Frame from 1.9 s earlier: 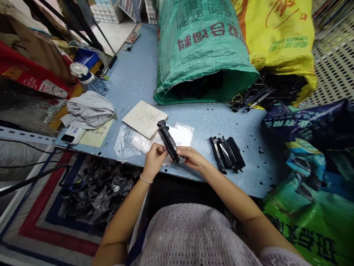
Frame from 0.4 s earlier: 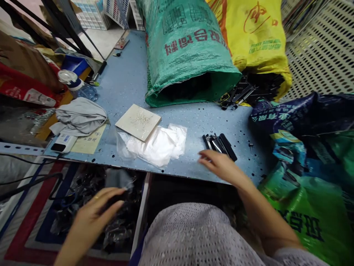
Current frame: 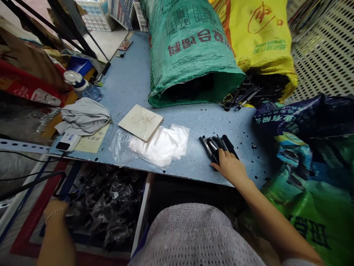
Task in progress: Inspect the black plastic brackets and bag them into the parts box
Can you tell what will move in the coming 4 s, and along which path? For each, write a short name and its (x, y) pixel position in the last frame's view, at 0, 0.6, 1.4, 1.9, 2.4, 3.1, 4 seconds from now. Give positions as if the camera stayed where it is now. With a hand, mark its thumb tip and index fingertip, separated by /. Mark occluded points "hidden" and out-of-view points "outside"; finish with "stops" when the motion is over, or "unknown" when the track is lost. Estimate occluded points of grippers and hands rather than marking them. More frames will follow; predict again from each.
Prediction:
black plastic bracket pair: (212, 149) (187, 144) (172, 164) (149, 176) hidden hidden hidden
black plastic bracket pair: (228, 146) (228, 146) (228, 146) (228, 146) (212, 146) (196, 143) (170, 143)
left hand: (73, 189)/(61, 198) (165, 149)/(163, 152) (155, 156)/(158, 141) (151, 197)/(158, 185) unknown
right hand: (213, 163)/(219, 153) (190, 157)/(185, 151) (184, 168)/(173, 166) (182, 178)/(174, 167) (216, 147)/(207, 140) (199, 148)/(192, 147) (176, 149)/(177, 151)

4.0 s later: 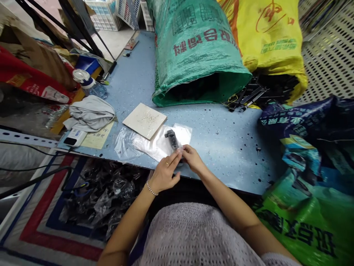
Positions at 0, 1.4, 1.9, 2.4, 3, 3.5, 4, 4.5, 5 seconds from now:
black plastic bracket pair: hidden hidden hidden (209, 126) (221, 138) (196, 154) (192, 146) (235, 165) (235, 165)
black plastic bracket pair: hidden hidden hidden (198, 147) (198, 147) (198, 147) (198, 147) (197, 150) (190, 151)
left hand: (178, 169)/(183, 155) (192, 85)/(183, 90) unknown
right hand: (178, 148)/(179, 150) (207, 73)/(208, 69) (218, 67)/(222, 63) (202, 95)/(201, 90) (222, 146)/(223, 146) (204, 148)/(203, 150) (192, 166)/(193, 171) (212, 149)/(208, 149) (211, 145)/(207, 156)

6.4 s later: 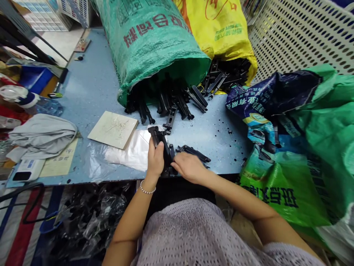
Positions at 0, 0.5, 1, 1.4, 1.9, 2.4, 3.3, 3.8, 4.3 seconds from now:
black plastic bracket pair: (161, 147) (171, 162) (172, 163) stops
black plastic bracket pair: (184, 106) (183, 104) (172, 148) (164, 149) (165, 149) (154, 151) (170, 158) (180, 163) (180, 163)
black plastic bracket pair: (197, 98) (197, 98) (197, 98) (197, 98) (197, 98) (197, 98) (177, 150) (159, 150) (167, 152)
left hand: (162, 142)/(159, 132) (165, 153)/(158, 148) (173, 141)/(173, 136) (168, 142)/(167, 134) (171, 148)/(164, 135) (157, 146)/(157, 143) (163, 140)/(175, 139) (163, 140)/(165, 140) (170, 146)/(170, 143)
right hand: (171, 162)/(176, 165) (185, 110)/(188, 110) (181, 138)/(180, 136) (173, 139)/(175, 140) (176, 133)/(179, 150) (175, 142)/(177, 149) (178, 157)/(173, 166) (169, 142)/(172, 153) (175, 167)/(179, 171)

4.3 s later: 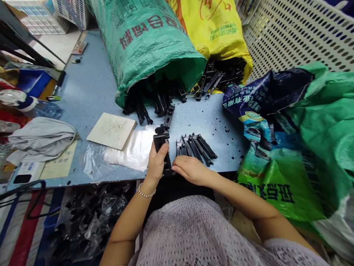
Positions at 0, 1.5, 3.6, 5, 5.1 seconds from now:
black plastic bracket pair: (181, 149) (181, 149) (172, 152) (139, 160) (137, 165)
black plastic bracket pair: (163, 151) (153, 185) hidden hidden hidden
left hand: (166, 146)/(166, 143) (159, 156)/(170, 172) unknown
right hand: (172, 166)/(177, 170) (174, 164)/(162, 159) (176, 156)/(180, 152) (147, 166)/(144, 161) (148, 170)/(144, 162)

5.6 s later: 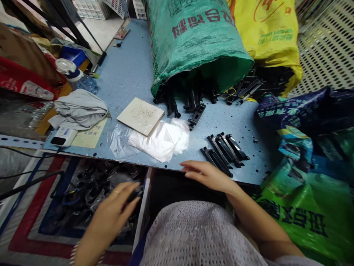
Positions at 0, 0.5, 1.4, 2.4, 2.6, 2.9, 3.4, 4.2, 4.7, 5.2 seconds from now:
black plastic bracket pair: (223, 150) (223, 150) (223, 150) (215, 140) (215, 141) (194, 138) (176, 131) (176, 153) (114, 193) hidden
black plastic bracket pair: (216, 160) (213, 161) (178, 146) hidden hidden hidden hidden hidden hidden hidden
left hand: (134, 194)/(140, 180) (122, 173)/(116, 180) (151, 142)/(156, 132) (83, 187)/(80, 196) unknown
right hand: (187, 174)/(180, 166) (222, 166)/(222, 162) (179, 150)/(175, 144) (219, 147)/(224, 147) (217, 148)/(217, 148) (198, 146)/(194, 143) (177, 140)/(175, 140) (178, 158)/(171, 151) (198, 168)/(190, 157) (237, 152)/(237, 149)

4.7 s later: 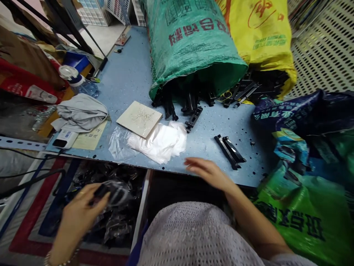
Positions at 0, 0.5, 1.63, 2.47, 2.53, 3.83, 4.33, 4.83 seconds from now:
black plastic bracket pair: (230, 151) (229, 151) (171, 152) (65, 214) (44, 224) hidden hidden hidden
black plastic bracket pair: (194, 119) (194, 119) (194, 119) (194, 118) (194, 119) (195, 139) (214, 154) (214, 154)
black plastic bracket pair: (190, 103) (190, 103) (190, 103) (190, 103) (190, 103) (190, 103) (190, 118) (187, 140)
right hand: (193, 170)/(186, 159) (233, 154)/(234, 151) (176, 158)/(170, 149) (191, 120)/(196, 120) (190, 118)/(198, 114) (203, 150)/(205, 162) (198, 119)/(194, 126) (201, 121)/(198, 135)

